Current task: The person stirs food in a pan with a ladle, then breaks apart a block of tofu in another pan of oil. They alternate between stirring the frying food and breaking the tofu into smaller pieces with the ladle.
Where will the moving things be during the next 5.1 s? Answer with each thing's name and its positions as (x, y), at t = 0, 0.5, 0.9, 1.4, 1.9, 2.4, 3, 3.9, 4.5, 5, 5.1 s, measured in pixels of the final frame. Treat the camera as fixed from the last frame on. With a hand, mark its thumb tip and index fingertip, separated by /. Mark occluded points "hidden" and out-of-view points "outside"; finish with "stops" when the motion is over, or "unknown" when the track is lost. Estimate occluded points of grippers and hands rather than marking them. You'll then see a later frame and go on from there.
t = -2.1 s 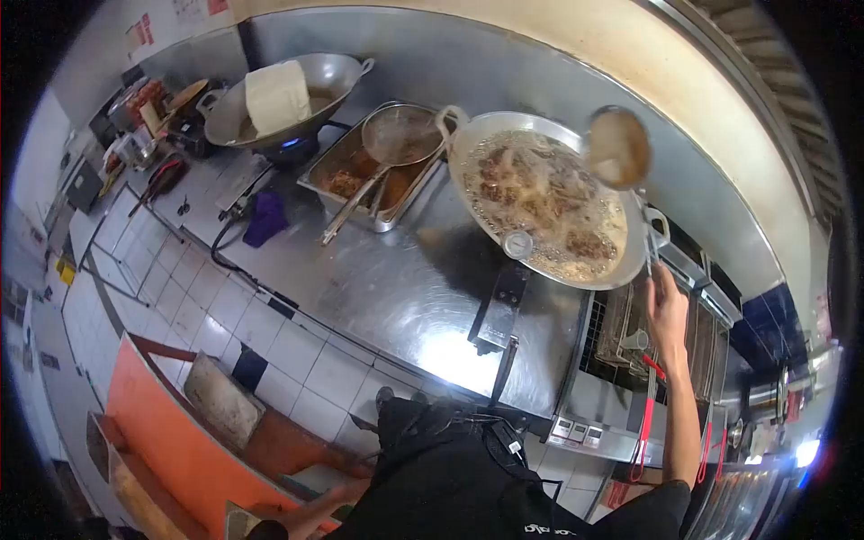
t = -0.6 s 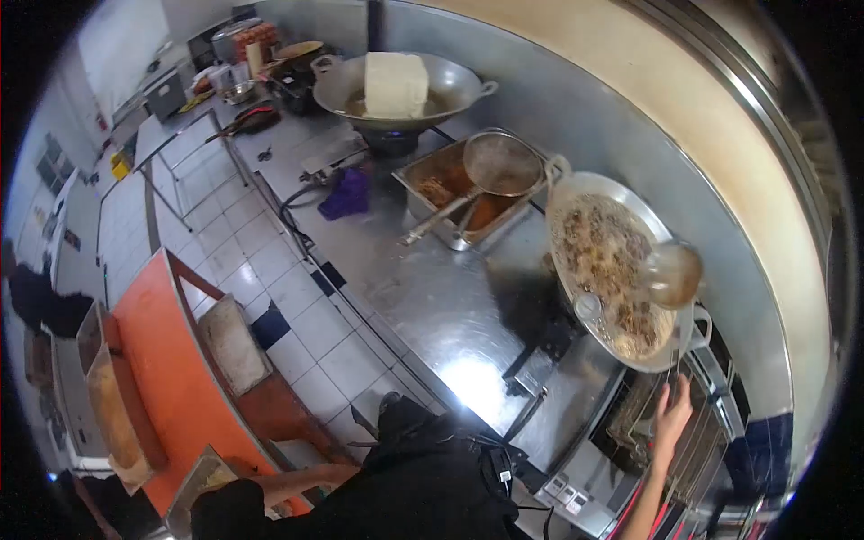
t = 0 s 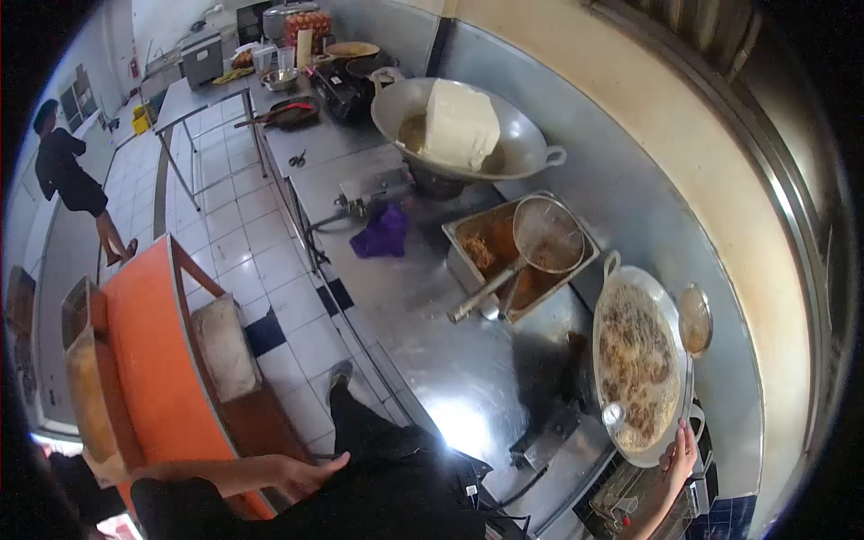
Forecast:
long-handled round mesh skimmer ladle: (694, 321) (490, 101) (402, 103) (400, 114) (400, 98) (418, 78) (414, 85) (409, 93) (407, 97) (401, 99) (400, 97)
large cream-white tofu-like block: (460, 126) (460, 126) (460, 126) (460, 126) (460, 126) (455, 121) (456, 118) (455, 113) stops
right hand: (683, 428)/(681, 420) (540, 199)/(550, 181) (452, 167)/(447, 148) (440, 182)/(435, 163) (440, 167)/(435, 143) (457, 146)/(454, 130) (456, 141)/(454, 135) (452, 148)/(453, 143) (452, 154)/(448, 147) (448, 150)/(445, 143) (446, 149)/(443, 142)

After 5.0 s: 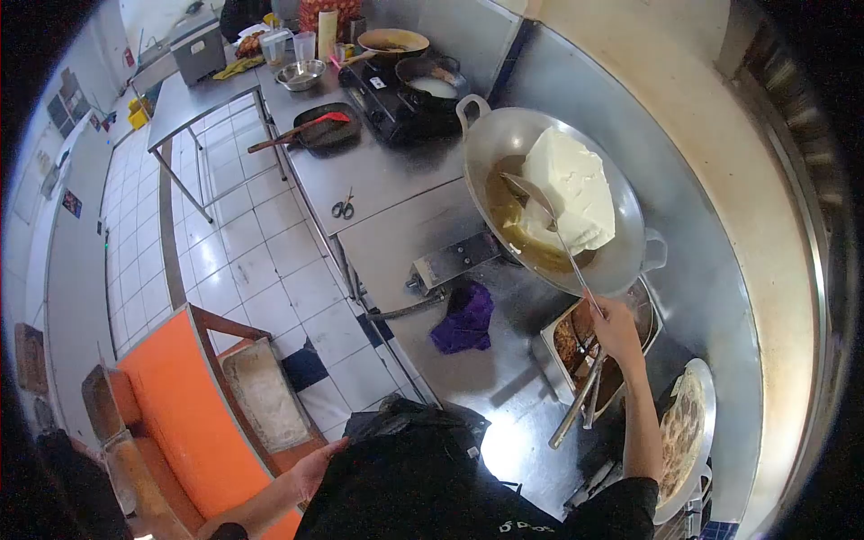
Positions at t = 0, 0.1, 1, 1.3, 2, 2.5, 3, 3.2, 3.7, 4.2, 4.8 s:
long-handled round mesh skimmer ladle: (531, 197) (530, 195) (536, 204) (559, 207) (553, 182) (539, 196) (626, 189) (617, 191) (609, 197) (580, 132) (565, 135)
large cream-white tofu-like block: (570, 189) (570, 191) (583, 198) (591, 198) (596, 206) (589, 205) (567, 201) stops
left hand: (347, 440)/(370, 460) (347, 439)/(368, 460) (344, 440)/(363, 461) (340, 439)/(359, 458) (344, 447)/(358, 463) (335, 440)/(353, 458) (360, 447)/(375, 463) (367, 446)/(383, 461) (371, 447)/(381, 465) (367, 454)/(378, 475) (362, 456)/(373, 477)
right hand: (595, 309)/(589, 291) (595, 309)/(588, 292) (581, 332)/(579, 299) (608, 340)/(605, 315) (597, 314)/(594, 288) (595, 317)/(589, 292) (659, 327)/(669, 292) (648, 334)/(658, 300) (646, 336)/(656, 302) (616, 241)/(622, 208) (596, 245)/(599, 219)

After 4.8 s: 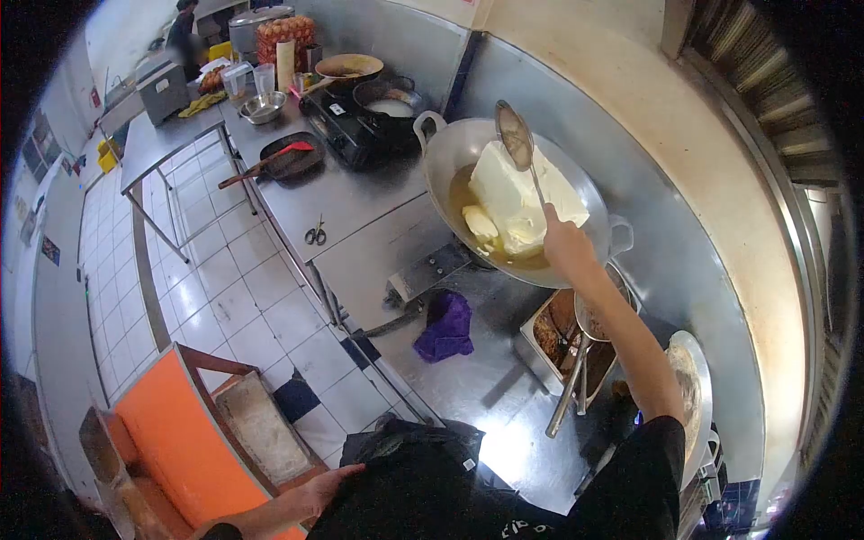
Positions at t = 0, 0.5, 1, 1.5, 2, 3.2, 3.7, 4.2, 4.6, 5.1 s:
long-handled round mesh skimmer ladle: (514, 136) (505, 143) (543, 156) (524, 146) (506, 152) (497, 164) (486, 174) (525, 184) (595, 194) (566, 187)
large cream-white tofu-like block: (524, 196) (523, 196) (524, 200) (528, 201) (521, 198) (531, 197) (542, 196) (556, 212) (530, 205) (530, 205)
left hand: (363, 468)/(378, 487) (360, 466)/(379, 485) (363, 459)/(377, 477) (362, 458)/(379, 474) (362, 463)/(379, 483) (360, 476)/(379, 493) (356, 475)/(374, 490) (353, 483)/(370, 494) (346, 483)/(360, 492) (347, 475)/(362, 491)
right hand: (557, 234)/(556, 210) (567, 246)/(562, 217) (608, 251)/(600, 218) (573, 243)/(570, 217) (558, 256)/(552, 225) (536, 265)/(533, 233) (532, 255)/(526, 225) (585, 288)/(582, 256) (641, 300)/(645, 270) (620, 300)/(618, 264)

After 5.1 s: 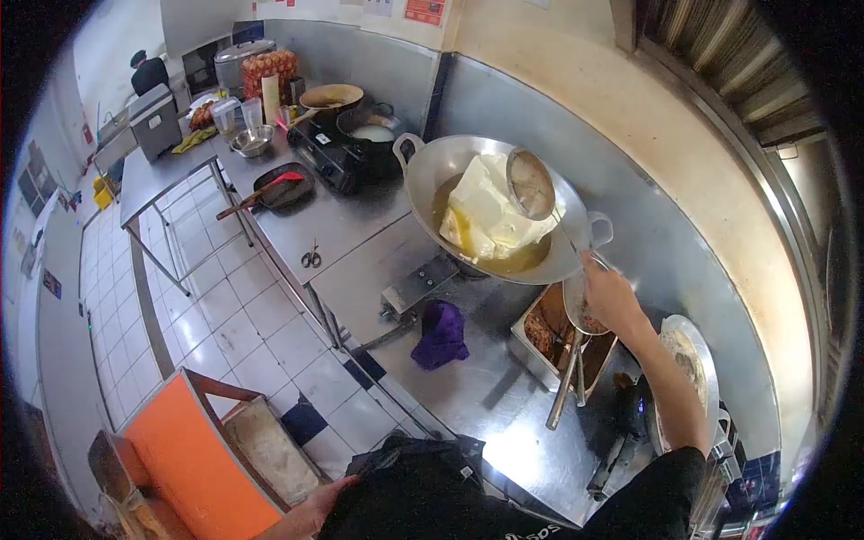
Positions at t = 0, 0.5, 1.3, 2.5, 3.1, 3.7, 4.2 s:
long-handled round mesh skimmer ladle: (531, 186) (513, 181) (503, 185) (507, 192) (504, 185) (502, 172) (559, 160)
left hand: (354, 478)/(370, 494) (356, 471)/(372, 487) (366, 477)/(385, 492) (363, 476)/(378, 487) (359, 470)/(380, 488) (372, 472)/(388, 481) (356, 460)/(375, 474)
right hand: (595, 283)/(589, 251) (577, 270)/(569, 245) (554, 296)/(545, 265) (573, 295)/(568, 268) (569, 266)/(566, 251) (536, 179)/(529, 186) (618, 218)/(615, 225)

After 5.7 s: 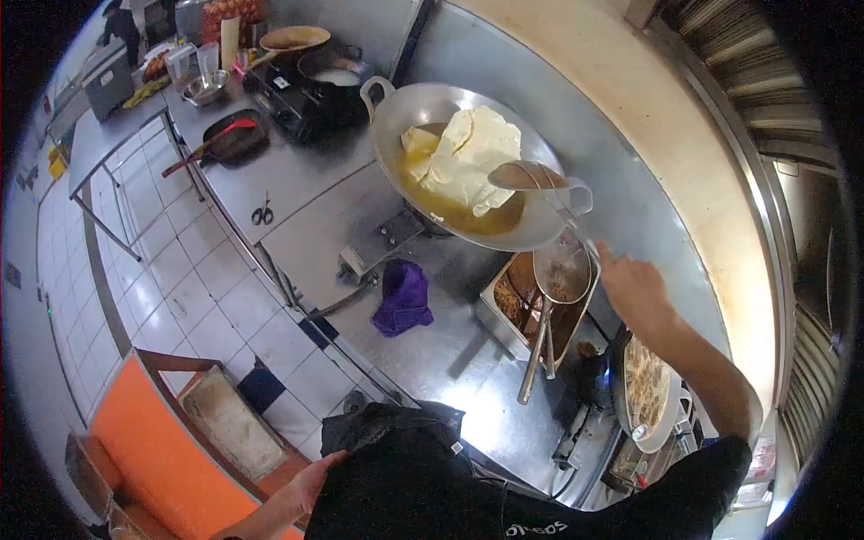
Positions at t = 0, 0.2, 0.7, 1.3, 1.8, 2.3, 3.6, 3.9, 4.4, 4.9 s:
long-handled round mesh skimmer ladle: (528, 177) (515, 179) (501, 181) (475, 183) (476, 193) (511, 197) (502, 201) (500, 203) (544, 202) (568, 134)
large cream-white tofu-like block: (474, 159) (465, 162) (457, 160) (450, 168) (437, 167) (473, 154) (471, 156) (473, 154) (481, 157) (486, 151)
left hand: (339, 454)/(361, 471) (350, 453)/(371, 474) (350, 450)/(369, 471) (356, 452)/(378, 473) (333, 461)/(358, 473) (327, 454)/(350, 469) (331, 464)/(356, 477) (330, 463)/(354, 478) (324, 459)/(347, 472) (326, 464)/(345, 478)
right hand: (622, 274)/(607, 242) (595, 274)/(584, 242) (593, 260)/(582, 239) (537, 245)/(541, 247) (520, 289)/(523, 281) (540, 315)/(545, 285) (555, 306)/(555, 278) (561, 317)/(557, 285) (619, 301)/(611, 275) (619, 226)/(612, 205)

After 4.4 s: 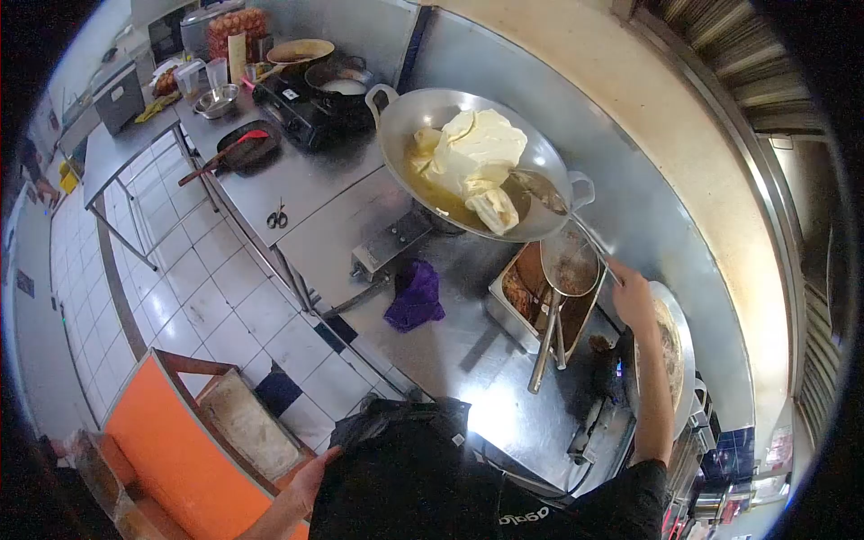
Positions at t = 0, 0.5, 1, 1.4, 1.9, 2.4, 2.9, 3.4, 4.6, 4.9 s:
long-handled round mesh skimmer ladle: (540, 190) (560, 125) (543, 148) (553, 154) (545, 147) (532, 150) (513, 151) (490, 168) (481, 178) (488, 166)
large cream-white tofu-like block: (478, 151) (484, 147) (481, 151) (494, 150) (499, 151) (488, 153) (472, 148) (451, 145) (465, 138) (468, 146)
left hand: (336, 447)/(359, 461) (338, 450)/(356, 465) (332, 451)/(353, 462) (335, 449)/(349, 462) (342, 449)/(358, 462) (346, 441)/(365, 457) (361, 440)/(379, 455) (364, 440)/(386, 453) (345, 448)/(369, 461) (335, 444)/(359, 456)
right hand: (619, 281)/(610, 256) (616, 210)/(608, 191) (588, 207)/(580, 197) (611, 235)/(599, 216) (639, 234)/(627, 211) (646, 204)/(634, 193) (610, 193)/(618, 186) (589, 217)/(587, 212) (531, 271)/(536, 261) (568, 224)/(568, 218)

